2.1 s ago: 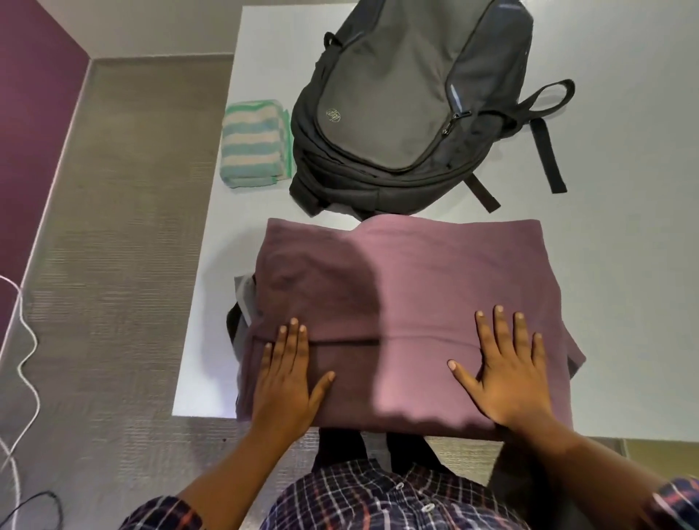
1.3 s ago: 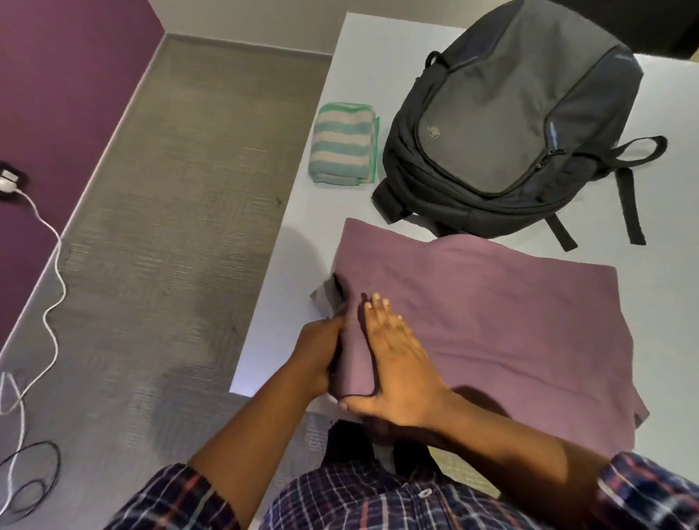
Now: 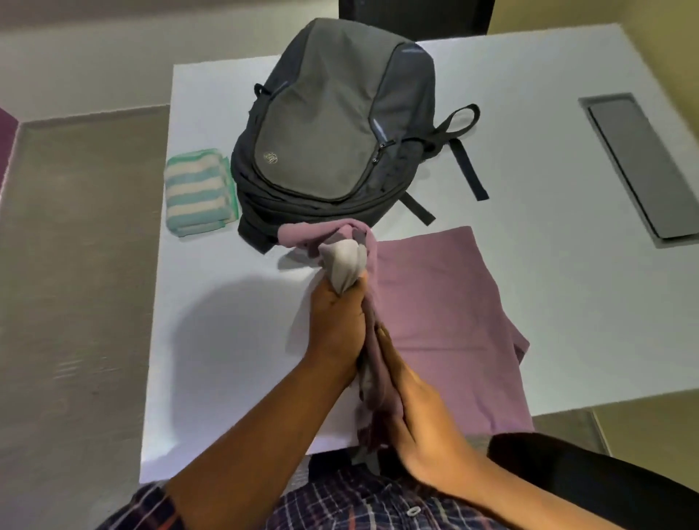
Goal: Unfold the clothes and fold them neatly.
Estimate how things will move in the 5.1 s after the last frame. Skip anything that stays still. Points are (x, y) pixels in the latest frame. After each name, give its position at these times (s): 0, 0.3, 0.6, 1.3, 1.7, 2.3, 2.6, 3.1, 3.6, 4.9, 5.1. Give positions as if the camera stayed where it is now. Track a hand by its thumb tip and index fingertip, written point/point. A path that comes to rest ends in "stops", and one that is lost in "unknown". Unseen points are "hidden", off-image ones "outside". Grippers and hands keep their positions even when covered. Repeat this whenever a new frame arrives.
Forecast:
mauve shirt with grey and black stripes: (415, 328) (445, 325) (446, 326) (441, 333) (442, 332) (388, 345) (376, 341) (378, 315) (371, 321) stops
left hand: (362, 272)/(368, 263) (498, 268)/(484, 255) (469, 331)/(442, 286) (399, 440)/(406, 344) (391, 381)/(410, 356) (310, 348)/(327, 356) (294, 338)/(311, 345) (295, 305)/(304, 338) (348, 327)/(328, 306) (361, 331)/(328, 297) (358, 325)/(327, 293)
right hand: (379, 382)/(380, 323) (483, 367)/(479, 326) (507, 391)/(528, 337) (468, 372)/(459, 322) (464, 384)/(456, 325) (445, 406)/(422, 360) (431, 362)/(439, 370) (439, 301)/(437, 312) (370, 323)/(371, 291) (374, 325)/(392, 280) (374, 324)/(392, 279)

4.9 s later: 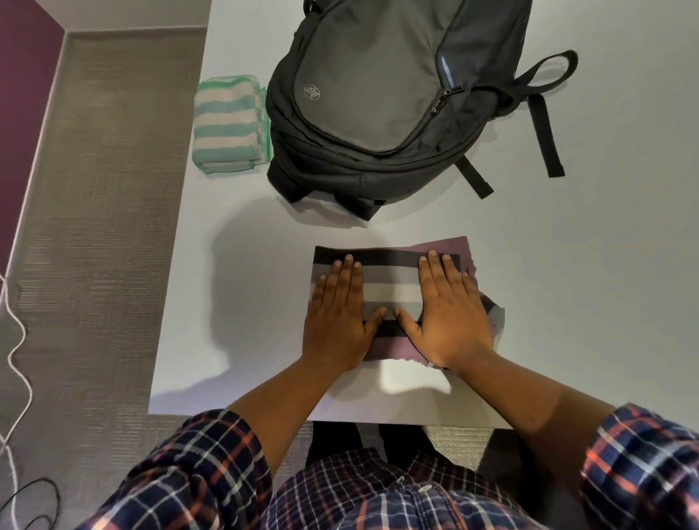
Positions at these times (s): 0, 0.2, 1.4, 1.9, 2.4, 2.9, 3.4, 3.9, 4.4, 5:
mauve shirt with grey and black stripes: (393, 301) (397, 301) (380, 303) (396, 302) (409, 312) (411, 308) (407, 314) (307, 338) (259, 316) (227, 239)
left hand: (383, 307)/(353, 264) (381, 301)/(352, 259) (348, 294)/(332, 277) (420, 298)/(415, 313) (429, 341)/(426, 280) (426, 332)/(416, 273) (430, 331)/(408, 280) (302, 346)/(299, 307) (257, 325)/(222, 266) (219, 239)/(204, 188)
right hand: (399, 303)/(428, 256) (399, 302)/(427, 255) (387, 334)/(405, 285) (389, 355)/(397, 333) (426, 314)/(436, 265) (388, 335)/(411, 277) (420, 319)/(426, 279) (372, 300)/(392, 260) (383, 285)/(418, 256) (378, 279)/(417, 255)

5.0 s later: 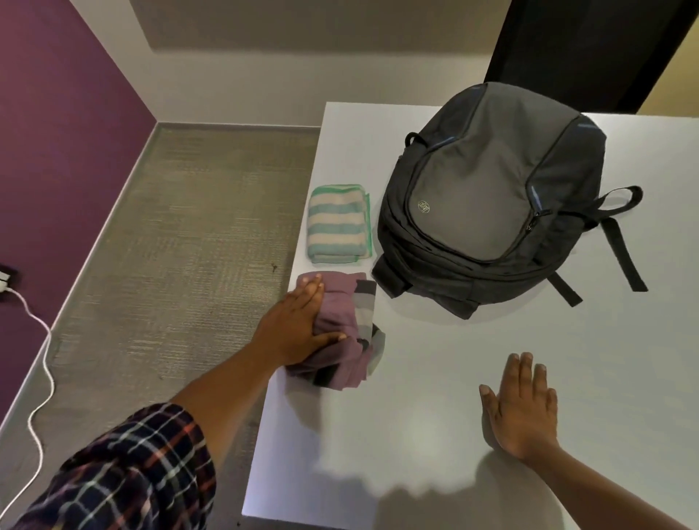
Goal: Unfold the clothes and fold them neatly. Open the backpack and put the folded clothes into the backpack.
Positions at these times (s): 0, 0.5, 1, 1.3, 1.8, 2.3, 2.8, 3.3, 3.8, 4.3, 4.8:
black and grey backpack: (488, 195) (488, 195) (488, 195) (487, 193) (498, 218) (530, 284) (576, 342) (612, 352) (593, 346) (586, 339) (591, 347)
left hand: (345, 332)/(321, 280) (347, 322)/(322, 276) (357, 342)/(342, 321) (355, 346)/(340, 319) (417, 355)/(400, 315) (502, 390)/(481, 338) (574, 473)/(540, 403) (480, 352)/(461, 329) (460, 321)/(453, 336) (466, 419)/(463, 423) (478, 414)/(468, 432)
right hand: (490, 382)/(518, 358) (491, 385)/(518, 362) (467, 314)/(479, 280) (450, 287)/(460, 254) (483, 320)/(487, 288) (561, 423)/(550, 378) (619, 522)/(615, 456) outside/(640, 455) (525, 428)/(543, 372) (523, 421)/(535, 375) (501, 421)/(496, 458)

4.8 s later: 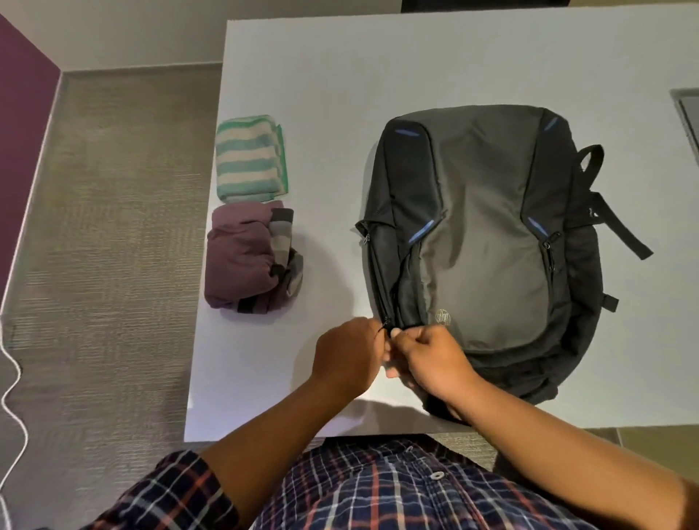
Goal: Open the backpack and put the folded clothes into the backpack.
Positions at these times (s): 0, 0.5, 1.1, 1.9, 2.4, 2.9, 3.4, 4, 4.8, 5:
black and grey backpack: (483, 249) (479, 243) (481, 246) (471, 249) (496, 231) (542, 235) (563, 236) (502, 232) (504, 261) (499, 261)
left hand: (380, 323)/(374, 340) (374, 329)/(380, 315) (394, 335)/(415, 287) (364, 274)/(389, 268) (498, 371)/(503, 338) (529, 329)/(523, 315) (662, 322)/(632, 309) (679, 309)/(650, 293) (459, 346)/(433, 295) (439, 345)/(408, 297)
right hand: (396, 325)/(392, 357) (384, 320)/(366, 335) (406, 321)/(397, 347) (506, 396)/(517, 452) (507, 355)/(527, 414) (636, 322)/(665, 377) outside/(695, 353) (633, 218)/(642, 255) (513, 288)/(512, 258) (466, 301)/(475, 250)

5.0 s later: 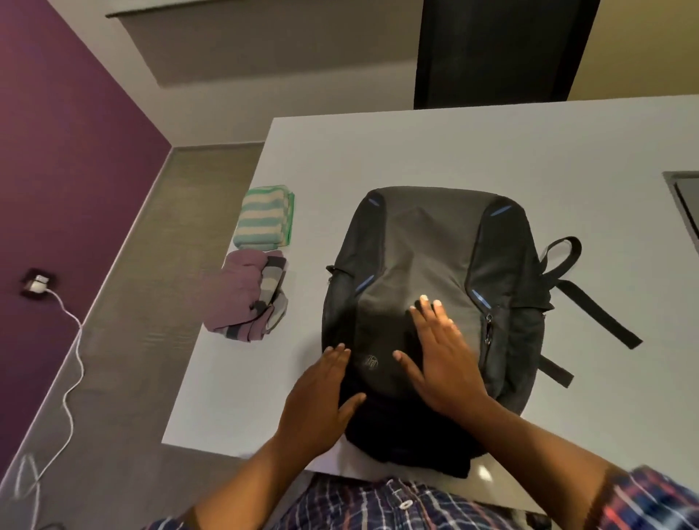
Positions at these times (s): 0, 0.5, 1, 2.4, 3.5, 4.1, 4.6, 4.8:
mauve shirt with grey and black stripes: (247, 295) (247, 295) (246, 295) (303, 344) (540, 409) (482, 376) (479, 346) (484, 343)
black and grey backpack: (431, 317) (410, 296) (410, 296) (410, 296) (429, 299) (449, 307) (460, 315) (461, 315)
left hand: (365, 387)/(349, 340) (265, 320)/(254, 290) (233, 288)/(216, 292) unknown
right hand: (396, 350)/(414, 305) (382, 351)/(402, 314) (384, 325)/(407, 291) (284, 357)/(277, 316) (551, 477)/(531, 395) (494, 425)/(468, 367) (440, 393)/(455, 331) (436, 354)/(456, 346)

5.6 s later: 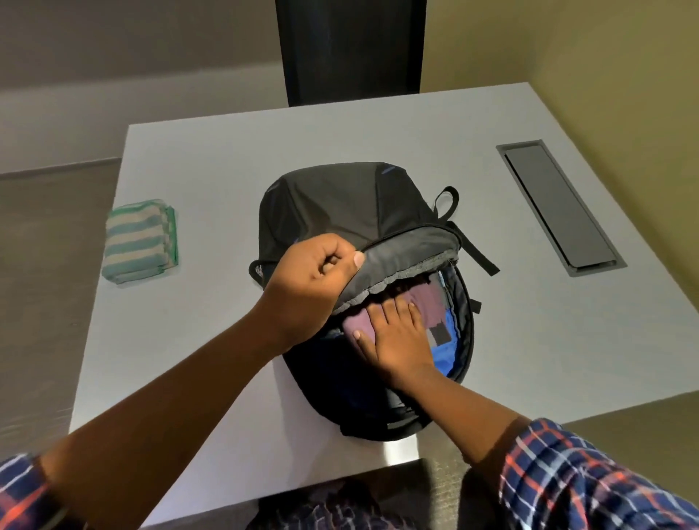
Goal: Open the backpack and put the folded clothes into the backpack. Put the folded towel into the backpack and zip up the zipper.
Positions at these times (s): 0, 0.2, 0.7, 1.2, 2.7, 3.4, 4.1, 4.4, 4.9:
mauve shirt with grey and black stripes: (395, 317) (389, 332) hidden hidden hidden hidden hidden hidden hidden
green and white striped towel: (139, 242) (139, 242) (139, 242) (139, 242) (135, 240) (186, 363) (212, 360) (197, 367) (203, 342)
left hand: (359, 253)/(349, 274) (366, 283)/(358, 300) (392, 380)/(380, 348) (379, 383)/(355, 327) (164, 273)/(150, 242) (194, 416)/(196, 382) (218, 377)/(218, 384) (203, 366)/(213, 354) (175, 359)/(221, 334)
right hand: (358, 329)/(371, 307) (401, 339)/(412, 306) (423, 300)/(431, 273) (380, 346)/(390, 301) (358, 324)/(403, 313) (194, 367)/(191, 334) (207, 387)/(210, 343) (183, 414)/(200, 346) (214, 376)/(183, 329)

